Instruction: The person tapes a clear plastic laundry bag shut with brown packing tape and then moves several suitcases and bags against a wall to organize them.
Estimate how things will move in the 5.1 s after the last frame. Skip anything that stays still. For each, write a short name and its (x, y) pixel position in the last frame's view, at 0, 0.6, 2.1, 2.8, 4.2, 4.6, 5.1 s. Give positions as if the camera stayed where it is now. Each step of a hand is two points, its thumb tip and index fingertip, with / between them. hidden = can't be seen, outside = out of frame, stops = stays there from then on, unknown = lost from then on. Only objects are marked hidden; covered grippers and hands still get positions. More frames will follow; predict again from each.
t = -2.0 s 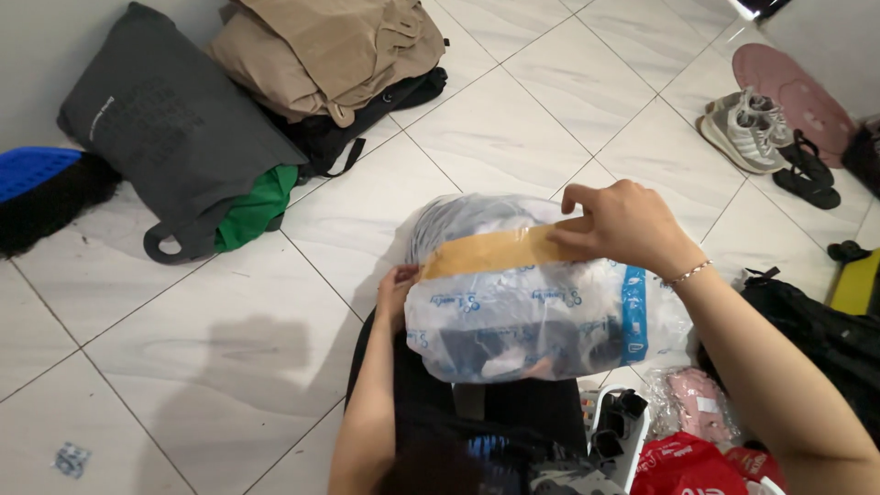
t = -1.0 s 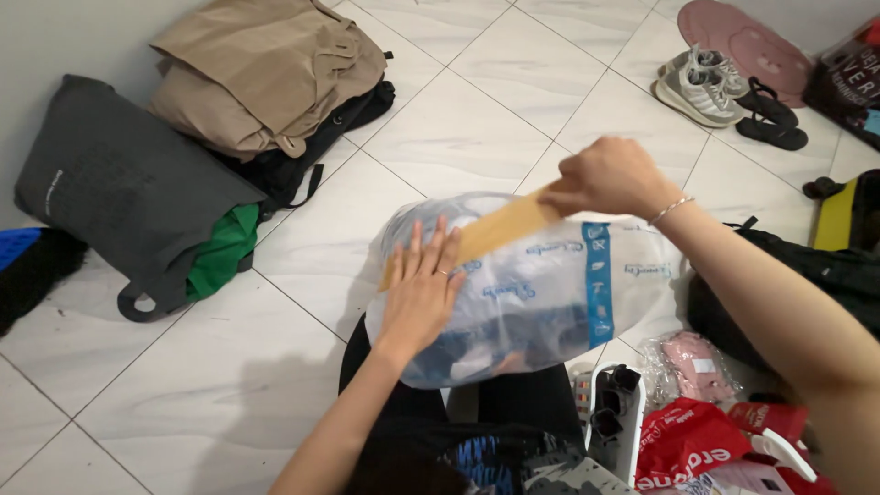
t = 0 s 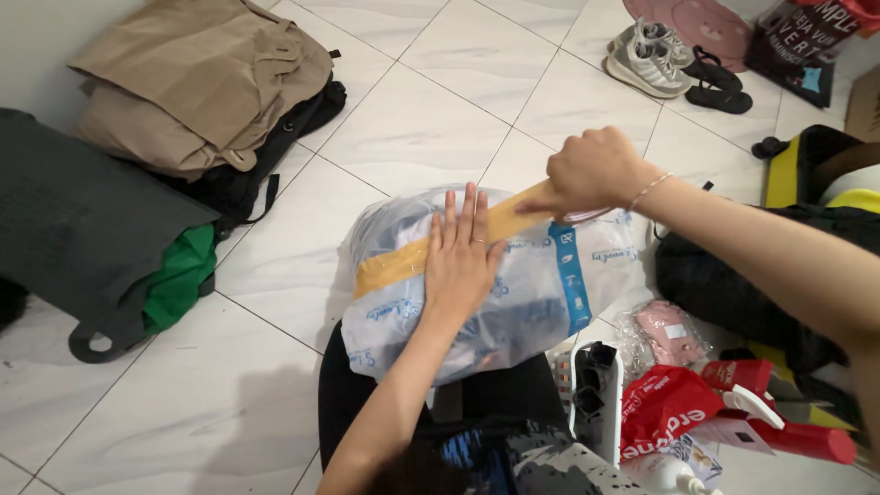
clear plastic laundry bag of clothes: (488, 282) (473, 282) (463, 225) (427, 204) (366, 241) (368, 245) (367, 248)
brown packing tape roll: (577, 199) (708, 191) (678, 225) (683, 227) (569, 289) (545, 325) (539, 321)
small metal scissors: hidden hidden (662, 215) (662, 215) (548, 233) (532, 272) (518, 278)
left hand: (504, 244)/(478, 191) (488, 248)/(492, 202) (507, 234)/(527, 205) (492, 237)/(491, 187) (468, 286)/(458, 280) (476, 291)/(450, 282) (483, 309)/(463, 299)
right hand: (524, 216)/(581, 191) (661, 192)/(691, 182) (510, 229)/(525, 241) (506, 247)/(504, 245) (540, 228)/(515, 230) (528, 283)/(503, 267) (518, 288)/(489, 280)

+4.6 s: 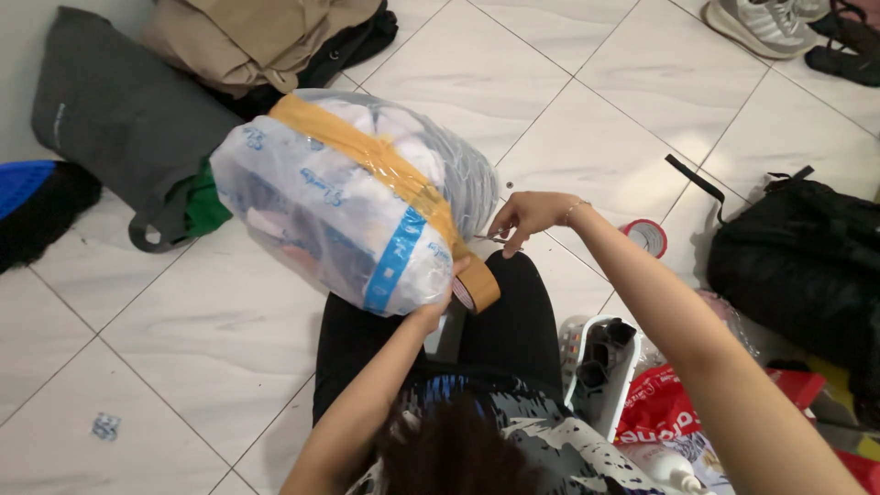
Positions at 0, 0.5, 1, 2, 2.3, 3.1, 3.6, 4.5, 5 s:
clear plastic laundry bag of clothes: (355, 199) (355, 203) (348, 208) (373, 211) (382, 245) (377, 195) (396, 162) (394, 389) outside
brown packing tape roll: (474, 285) (479, 284) (467, 283) (583, 259) (582, 276) (632, 190) stops
small metal scissors: (495, 238) (486, 244) (524, 241) hidden hidden hidden hidden hidden hidden
left hand: (463, 258)/(447, 249) (471, 279)/(461, 268) (467, 276)/(465, 261) (482, 292)/(471, 255) (518, 347)/(518, 330) (279, 86)/(274, 100) (254, 92)/(273, 127) unknown
right hand: (508, 254)/(490, 237) (503, 260)/(479, 249) (538, 255)/(537, 245) (575, 243)/(571, 249) (564, 259)/(592, 263) (456, 218)/(483, 178) (507, 165)/(483, 188) (589, 426)/(562, 404) outside

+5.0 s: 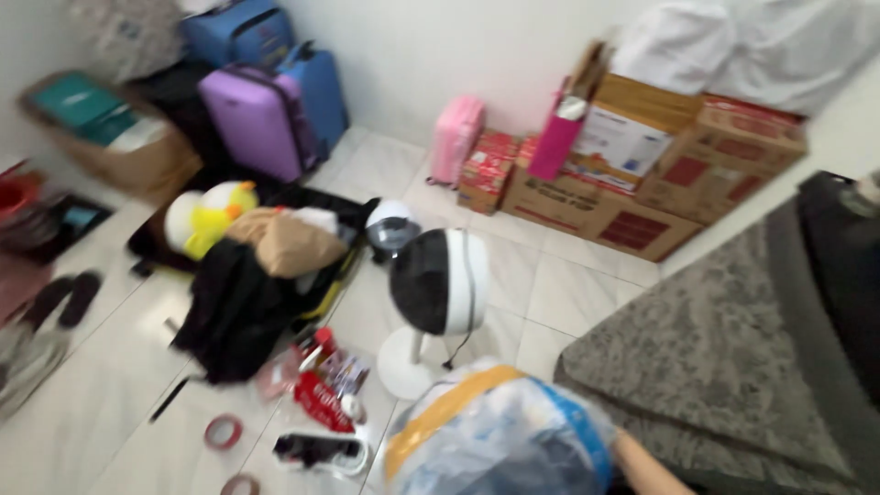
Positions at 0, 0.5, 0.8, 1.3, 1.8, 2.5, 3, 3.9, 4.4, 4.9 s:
clear plastic laundry bag of clothes: (498, 440) (589, 333) (590, 253) (567, 178) (594, 226) (624, 238) (627, 249) stops
small blue fabric suitcase: (316, 96) (316, 96) (316, 96) (316, 96) (316, 96) (316, 96) (316, 96) (399, 82) (389, 82) (408, 80)
right hand: (542, 332)/(517, 343) (688, 238)/(659, 252) (710, 142)/(676, 166) (639, 75)/(632, 93) (645, 132)/(647, 147) (673, 145)/(678, 160) (605, 153)/(611, 142) (407, 76)/(407, 72) (384, 82)/(389, 81) (414, 89)/(420, 90)

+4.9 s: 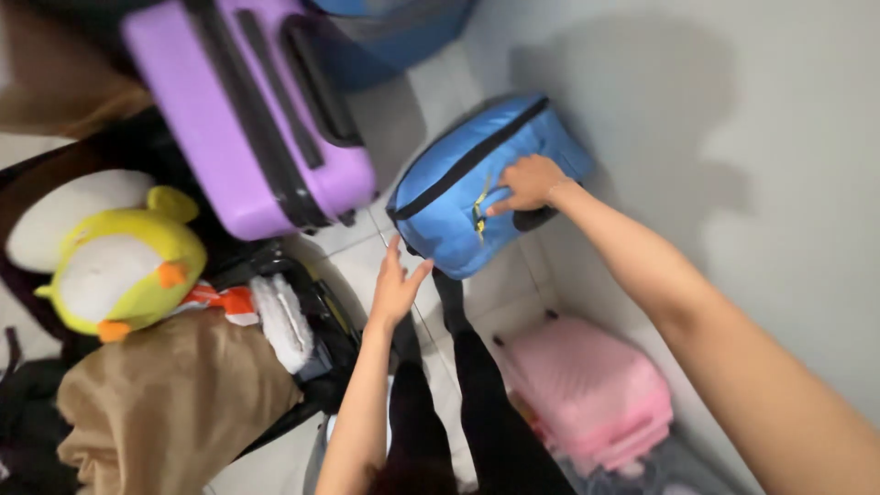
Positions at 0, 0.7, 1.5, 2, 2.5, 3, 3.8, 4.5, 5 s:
small blue fabric suitcase: (484, 186) (536, 215) (552, 224) (549, 227) (526, 208) (537, 196) (570, 154) (573, 138) (562, 137)
purple hard-shell suitcase: (254, 117) (254, 117) (254, 117) (254, 117) (246, 67) (395, 100) (488, 126) (501, 130) (491, 139)
left hand: (430, 261)/(393, 229) (498, 243)/(476, 201) (504, 245)/(484, 211) (272, 78)/(221, 69) (278, 2)/outside (454, 56)/(438, 53) (557, 87)/(542, 86) (559, 86)/(547, 86) (541, 107)/(535, 102)
right hand: (491, 217)/(504, 194) (525, 255)/(545, 239) (540, 242)/(553, 233) (477, 148)/(485, 142) (505, 214)/(521, 187) (554, 207)/(569, 201) (553, 186)/(561, 185) (562, 184)/(570, 188) (559, 191)/(567, 196)

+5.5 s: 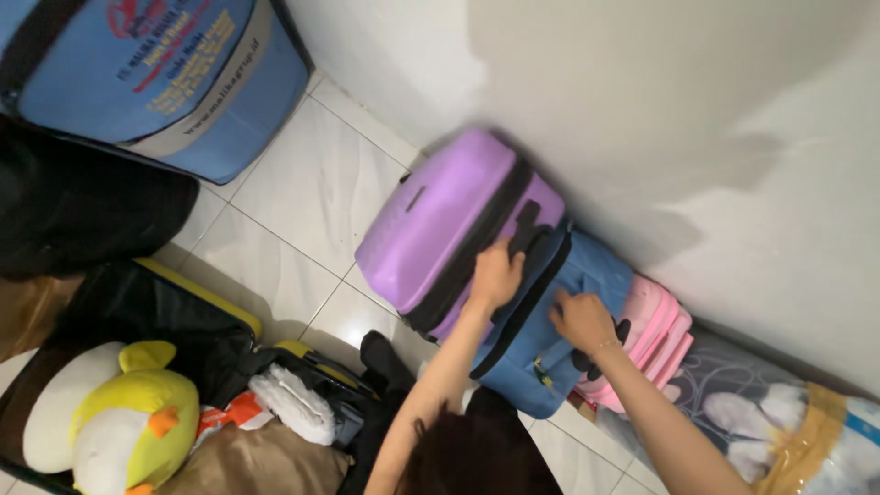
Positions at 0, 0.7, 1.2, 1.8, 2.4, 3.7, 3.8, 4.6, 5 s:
small blue fabric suitcase: (557, 326) (541, 260) stops
purple hard-shell suitcase: (461, 237) (449, 236) (446, 230) (407, 205) (431, 231) (377, 251) (359, 254) (433, 215) (467, 180)
left hand: (522, 252)/(514, 238) (506, 267)/(505, 246) (399, 274)/(360, 254) (429, 290)/(386, 290) (407, 328)/(392, 326) (312, 303)/(275, 317) (298, 284)/(267, 289) (368, 228)/(341, 238) (425, 183)/(386, 184)
right hand: (553, 307)/(561, 303) (512, 231)/(504, 242) (500, 227)/(505, 241) (430, 172)/(450, 188) (411, 229)/(451, 211) (358, 226)/(398, 235) (359, 210)/(393, 239) (484, 190)/(471, 220) (530, 175)/(515, 194)

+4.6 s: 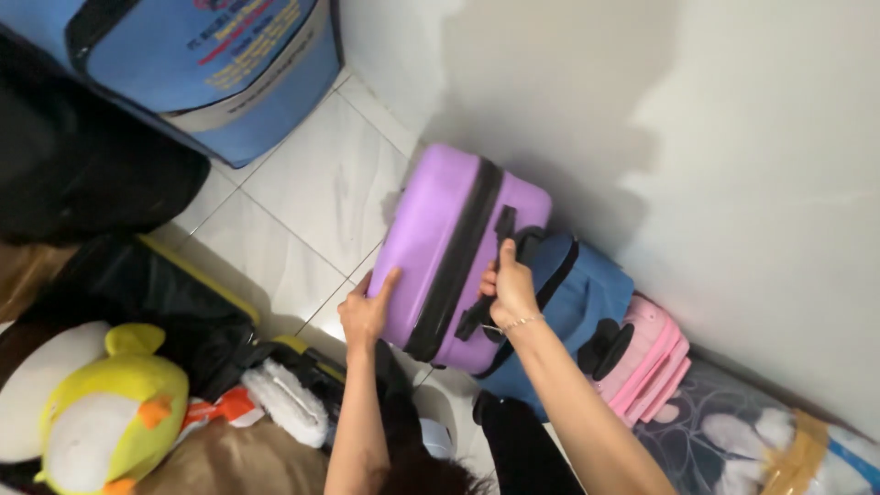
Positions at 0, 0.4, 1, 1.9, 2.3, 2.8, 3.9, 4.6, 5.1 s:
small blue fabric suitcase: (567, 319) (567, 319) (567, 319) (583, 316) (594, 315) (612, 313) (606, 370) (655, 372) (658, 364)
purple hard-shell suitcase: (457, 258) (492, 225) (491, 231) (505, 239) (511, 235) (534, 224) (548, 212) (547, 219) (545, 202)
left hand: (394, 268)/(363, 272) (453, 228)/(412, 222) (455, 225)/(414, 221) (458, 229)/(420, 224) (502, 259)/(492, 225) (548, 255)/(578, 229) (550, 245)/(581, 229) (544, 242)/(579, 229) (540, 220)/(567, 208)
right hand: (509, 241)/(494, 268) (553, 228)/(537, 245) (545, 259)/(533, 264) (579, 334)/(608, 331) (600, 374)/(590, 339) (588, 344)/(567, 313) (557, 409)/(594, 390) (619, 387)/(624, 405) (635, 367)/(608, 378)

